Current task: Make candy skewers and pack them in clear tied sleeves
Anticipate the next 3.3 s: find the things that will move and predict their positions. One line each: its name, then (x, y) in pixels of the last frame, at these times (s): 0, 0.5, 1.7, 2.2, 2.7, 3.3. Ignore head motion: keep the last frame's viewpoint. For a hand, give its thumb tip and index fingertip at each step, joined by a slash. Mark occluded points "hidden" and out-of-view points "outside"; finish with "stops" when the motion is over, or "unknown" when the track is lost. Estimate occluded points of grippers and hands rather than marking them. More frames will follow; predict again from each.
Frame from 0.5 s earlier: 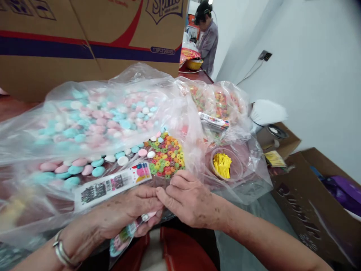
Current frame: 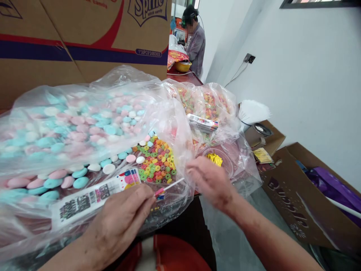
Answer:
assembled candy skewer: (151, 199) (146, 196) (146, 212) (143, 208) (128, 230) (122, 180)
clear printed candy sleeve: (155, 199) (149, 196) (144, 216) (141, 212) (123, 233) (125, 174)
gold twist tie: hidden hidden (163, 182) (157, 177) (142, 181) (116, 189)
left hand: (154, 203)/(157, 208) (153, 192)/(148, 206) (162, 185)/(156, 189) (159, 179)/(152, 188) (157, 210)/(159, 208) (102, 164)/(131, 173)
right hand: (193, 171)/(189, 173) (213, 163)/(212, 166) (165, 182)/(163, 192) (162, 188)/(158, 188) (155, 212)/(159, 208) (136, 179)/(129, 189)

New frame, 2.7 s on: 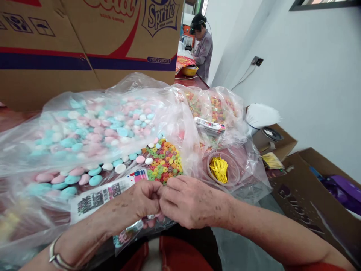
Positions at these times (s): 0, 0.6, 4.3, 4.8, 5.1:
assembled candy skewer: (138, 227) (135, 179) hidden hidden hidden
clear printed candy sleeve: (134, 230) (138, 173) hidden hidden hidden
gold twist tie: (152, 181) (130, 187) hidden hidden hidden
bundle of white sticks: hidden hidden (256, 111) (279, 105) (242, 128)
left hand: (165, 210)/(167, 208) (118, 163)/(142, 173) unknown
right hand: (164, 211)/(167, 207) (148, 178)/(141, 187) (257, 102)/(258, 102) (304, 86)/(304, 89) unknown

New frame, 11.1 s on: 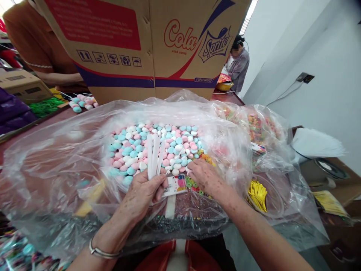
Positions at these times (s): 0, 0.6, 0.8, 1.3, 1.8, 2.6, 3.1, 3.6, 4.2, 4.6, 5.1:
bundle of white sticks: (154, 163) (152, 169) (152, 169) (154, 169) (158, 168) (164, 169) (165, 170) (165, 173) (163, 166) (164, 169) (178, 173)
single white skewer stick: (168, 173) (164, 176) (163, 177) (166, 175) (169, 175) (175, 176) (175, 174) (173, 178) (172, 178) (175, 175) (187, 175)
blue marshmallow: hidden hidden hidden hidden hidden (189, 157) (184, 159) (181, 165) (174, 174) (174, 175) (184, 180)
pink marshmallow: hidden hidden hidden hidden hidden (192, 152) (186, 155) (182, 161) (176, 169) (176, 171) (186, 176)
left hand: (168, 173)/(166, 179) (165, 177)/(164, 189) (166, 177)/(163, 186) (167, 176)/(162, 190) (170, 177)/(167, 183) (171, 181)/(170, 186) (170, 180)/(170, 186) (170, 183)/(169, 189) (174, 178)/(170, 184) (173, 179)/(170, 186) (182, 184)/(183, 187)
right hand: (192, 171)/(190, 174) (194, 160)/(191, 161) (192, 161)/(190, 163) (192, 161)/(189, 162) (190, 162)/(186, 163) (192, 153)/(192, 152) (186, 156)/(184, 154) (184, 164)/(178, 158) (185, 167)/(179, 161) (208, 166)/(201, 162) (199, 157)/(199, 156)

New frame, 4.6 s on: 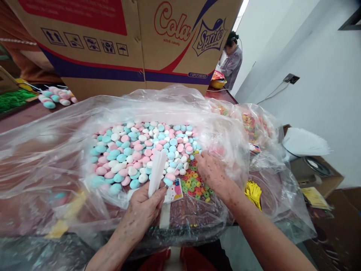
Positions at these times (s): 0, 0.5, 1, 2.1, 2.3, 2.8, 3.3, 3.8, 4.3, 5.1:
bundle of white sticks: (156, 175) (173, 179) (172, 177) (170, 177) (167, 176) (150, 176) (153, 176) (155, 177) (165, 180) (162, 181)
single white skewer stick: (169, 181) (183, 181) (182, 178) (180, 179) (176, 181) (167, 177) (169, 178) (170, 178) (172, 182) (172, 181)
blue marshmallow: (168, 181) (179, 187) (178, 182) (177, 184) (174, 185) (164, 182) (166, 182) (166, 183) (169, 186) (169, 185)
pink marshmallow: (170, 177) (182, 181) (181, 178) (180, 179) (177, 180) (166, 177) (168, 177) (169, 178) (172, 181) (172, 180)
small orange candy ring: hidden (196, 160) (191, 163) (186, 168) (179, 176) (169, 173) (171, 173) (172, 174) (176, 176) (175, 176)
left hand: (167, 187)/(163, 194) (177, 192)/(179, 194) (176, 189)/(179, 188) (175, 189)/(173, 196) (174, 189)/(169, 199) (164, 187)/(159, 193) (164, 187)/(161, 196) (163, 189)/(162, 197) (167, 191)/(170, 189) (166, 191)/(167, 197)
right hand: (204, 168)/(197, 164) (196, 160)/(194, 159) (197, 163)/(193, 161) (193, 171)/(186, 165) (185, 181)/(176, 173) (185, 157)/(184, 156) (189, 166)/(182, 163) (189, 171)/(183, 170) (186, 166)/(183, 160) (186, 168)/(181, 160)

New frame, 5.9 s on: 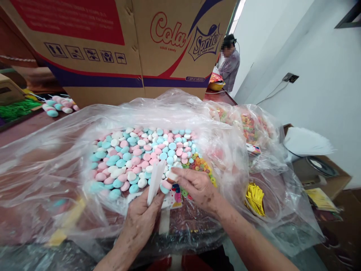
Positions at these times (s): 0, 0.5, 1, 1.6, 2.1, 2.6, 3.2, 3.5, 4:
bundle of white sticks: (156, 183) (161, 183) (166, 183) (167, 182) (168, 184) (166, 183) (165, 183) (163, 182) (151, 181)
single white skewer stick: (168, 184) (171, 184) (174, 184) (174, 184) (175, 184) (174, 184) (174, 187) (174, 186) (167, 183)
blue marshmallow: (164, 189) (167, 189) (170, 189) (170, 189) (171, 190) (171, 189) (171, 191) (172, 191) (165, 188)
pink marshmallow: (167, 184) (170, 184) (173, 184) (173, 184) (174, 185) (174, 184) (174, 187) (174, 186) (167, 183)
small orange candy ring: (170, 181) (173, 180) (176, 180) (176, 180) (177, 181) (177, 180) (177, 184) (176, 182) (170, 179)
white marshmallow: (173, 176) (177, 176) (180, 175) (180, 175) (182, 177) (181, 175) (181, 181) (179, 179) (173, 173)
small orange candy ring: hidden hidden (186, 163) (186, 165) (188, 169) (187, 168) (186, 177) (183, 172) (176, 166)
right hand: (181, 176)/(173, 166) (201, 164)/(194, 162) (190, 165)/(186, 164) (191, 167)/(185, 164) (190, 170)/(191, 167) (193, 170)/(188, 168) (186, 179)/(183, 175) (186, 170)/(181, 164) (185, 157)/(183, 155)

